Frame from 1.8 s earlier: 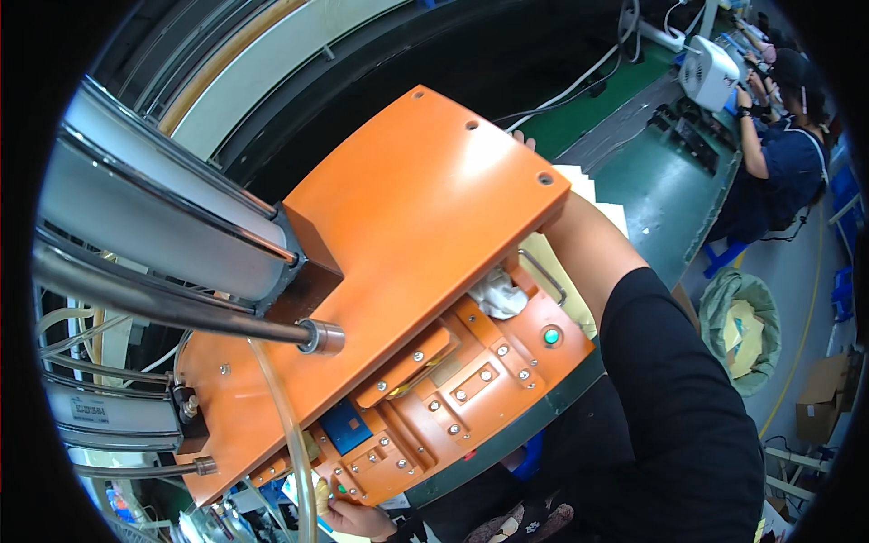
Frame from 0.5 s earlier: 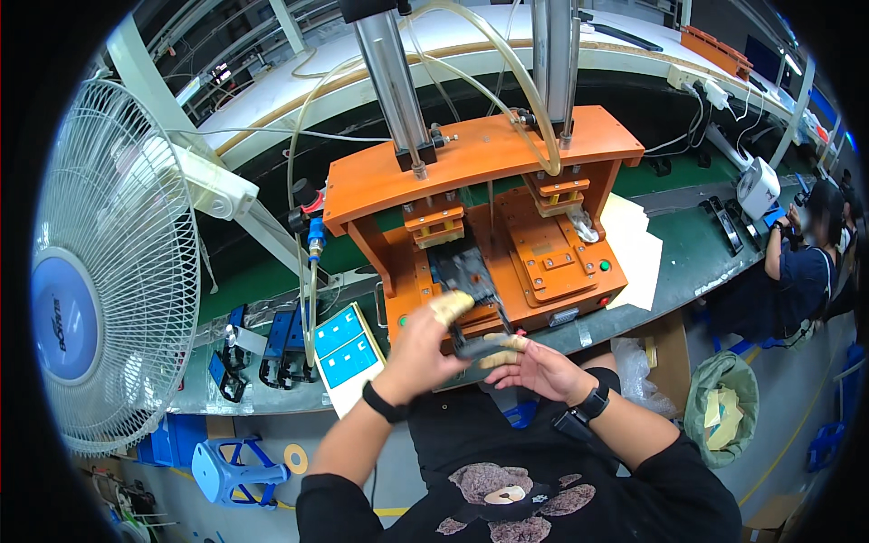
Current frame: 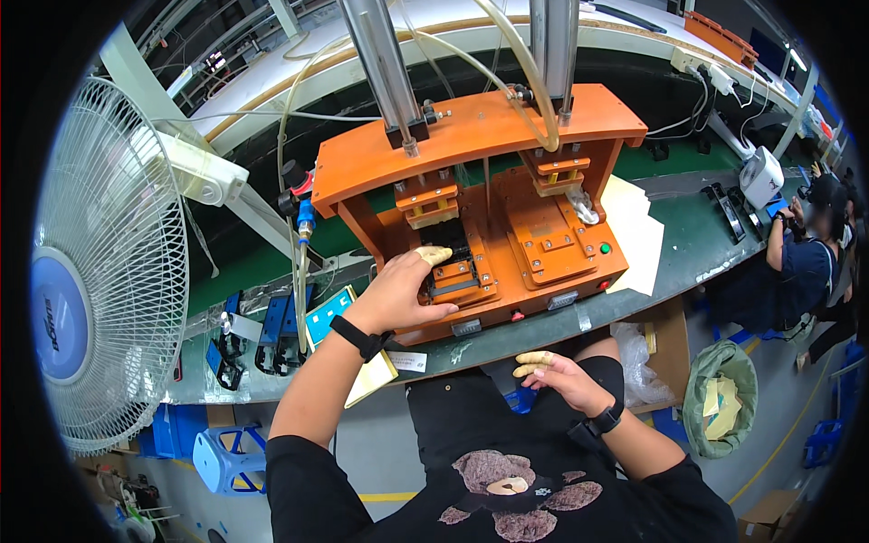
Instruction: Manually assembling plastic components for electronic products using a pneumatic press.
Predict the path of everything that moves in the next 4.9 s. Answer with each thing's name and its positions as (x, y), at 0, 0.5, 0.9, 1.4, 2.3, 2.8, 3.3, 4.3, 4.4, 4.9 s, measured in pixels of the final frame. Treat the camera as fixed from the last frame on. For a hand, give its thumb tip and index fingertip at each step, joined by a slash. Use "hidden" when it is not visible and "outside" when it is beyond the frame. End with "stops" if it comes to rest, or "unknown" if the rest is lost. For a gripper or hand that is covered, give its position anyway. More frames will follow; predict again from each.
black plastic phone frame: (452, 263) (455, 267) (455, 267) (455, 267) (454, 251) (690, 245) (682, 243) (664, 225) stops
blue adhesive film: (340, 343) (340, 343) (340, 343) (347, 339) (435, 385) (446, 264) (441, 236) stops
left hand: (450, 308)/(446, 255) (407, 340)/(395, 314) (378, 344)/(356, 332) (352, 338)/(345, 338) (398, 389)/(401, 370) (419, 237)/(416, 224) (413, 219)/(409, 192) (437, 283)/(431, 253) (429, 298)/(422, 270) (429, 300)/(418, 272)
right hand: (535, 373)/(521, 360) (519, 389)/(508, 373) (477, 406)/(466, 387) (401, 413)/(381, 383) (485, 277)/(474, 265) (735, 288)/(728, 277) (700, 285)/(692, 279) (684, 265)/(678, 273) (681, 261)/(680, 277) (602, 173)/(621, 158)

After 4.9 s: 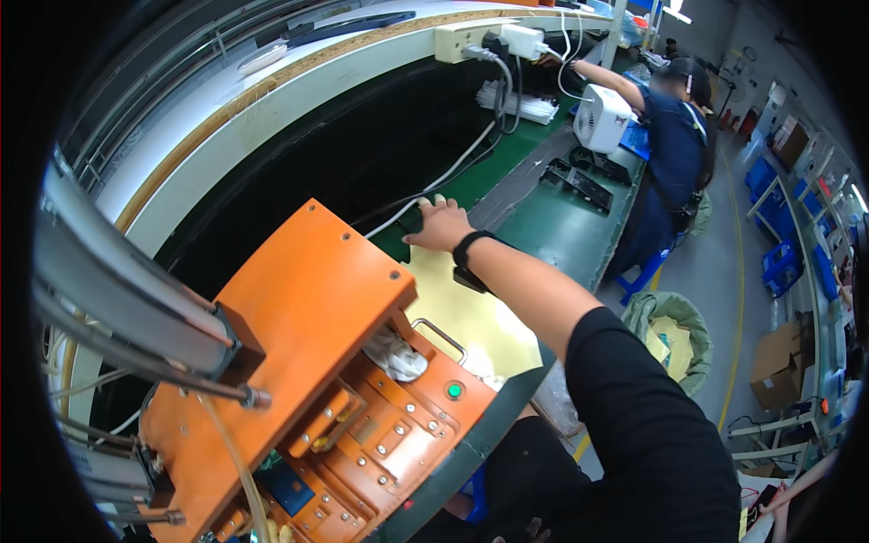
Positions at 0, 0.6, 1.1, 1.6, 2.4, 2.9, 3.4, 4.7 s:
black plastic phone frame: hidden (445, 223) (503, 499) (339, 538) (304, 510) stops
left hand: outside/(290, 526) outside/(284, 528) outside outside outside/(280, 520) outside outside outside
right hand: (410, 242)/(425, 205) (436, 225)/(447, 220) (548, 517)/(484, 482) outside/(381, 538) (491, 509)/(470, 499) (470, 528)/(449, 517) (454, 538)/(437, 527) outside

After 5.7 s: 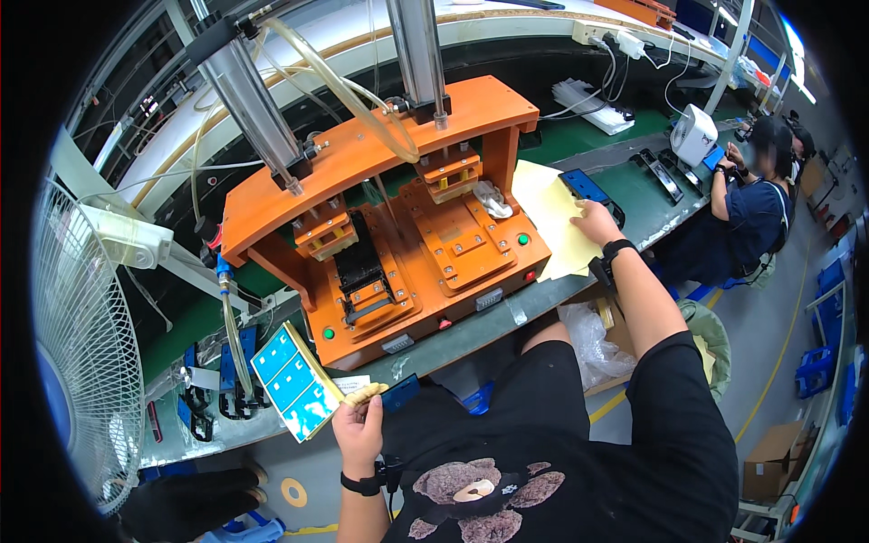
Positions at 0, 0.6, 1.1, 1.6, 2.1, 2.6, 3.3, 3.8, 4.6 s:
black plastic phone frame: (364, 276) (364, 276) (525, 250) (653, 177) (627, 185) stops
black plastic phone frame: hidden hidden hidden hidden hidden hidden (581, 184) (422, 314) (359, 288)
blue adhesive film: (399, 394) (389, 385) (364, 312) (357, 254) (345, 278) (357, 270) (357, 270) (357, 270) hidden
left hand: (376, 399)/(372, 386) (368, 388)/(369, 368) (331, 285)/(329, 271) (323, 244)/(318, 226) (313, 271)/(312, 257) (346, 330)/(331, 304) (354, 338)/(333, 313) (443, 397)/(426, 345) (351, 337)/(332, 292)
right hand: (572, 219)/(577, 207) (393, 320)/(380, 292) (612, 224)/(595, 222) (675, 207)/(666, 202) (655, 212)/(653, 221) (489, 167)/(508, 146) (598, 208)/(579, 211) (480, 363)/(432, 355) (480, 380)/(468, 370)

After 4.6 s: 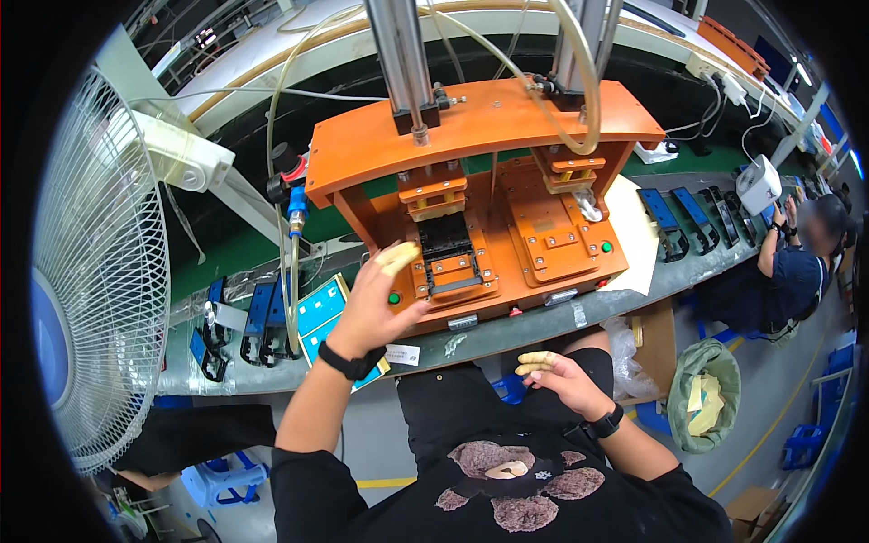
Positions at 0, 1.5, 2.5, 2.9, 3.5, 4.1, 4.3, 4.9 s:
black plastic phone frame: (449, 252) (449, 252) (669, 233) (624, 234) (621, 238) (625, 228) stops
black plastic phone frame: hidden hidden hidden hidden (630, 124) (630, 124) (614, 119) (702, 228)
blue adhesive film: hidden (256, 384) (435, 256) (432, 228) (435, 227) (443, 237) stops
left hand: (422, 307)/(411, 256) (239, 401)/(237, 396) (409, 218)/(409, 204) (388, 207)/(387, 184) (401, 238)/(395, 220) (410, 302)/(396, 275) (411, 305)/(395, 280) (441, 327)/(424, 293)
right hand: (534, 375)/(522, 361) (405, 378)/(388, 357) (688, 284)/(682, 279) (643, 260)/(639, 273) (652, 262)/(648, 263) (622, 162)/(642, 154) (612, 144)/(634, 133) (682, 270)/(660, 260)

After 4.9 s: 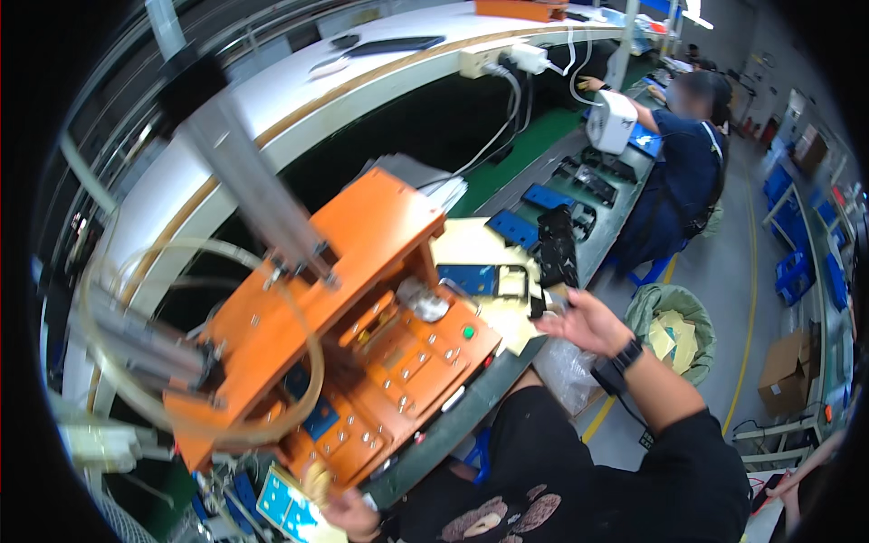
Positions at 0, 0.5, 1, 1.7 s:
black plastic phone frame: (555, 258) (363, 485) (319, 471) (396, 477)
left hand: (362, 491)/(331, 472) (424, 505)/(390, 478) (360, 479)/(327, 446) (332, 455)/(311, 429)
right hand: (564, 293)/(537, 290) (449, 480)/(409, 476) (457, 469)/(431, 461) (469, 460)/(423, 467)

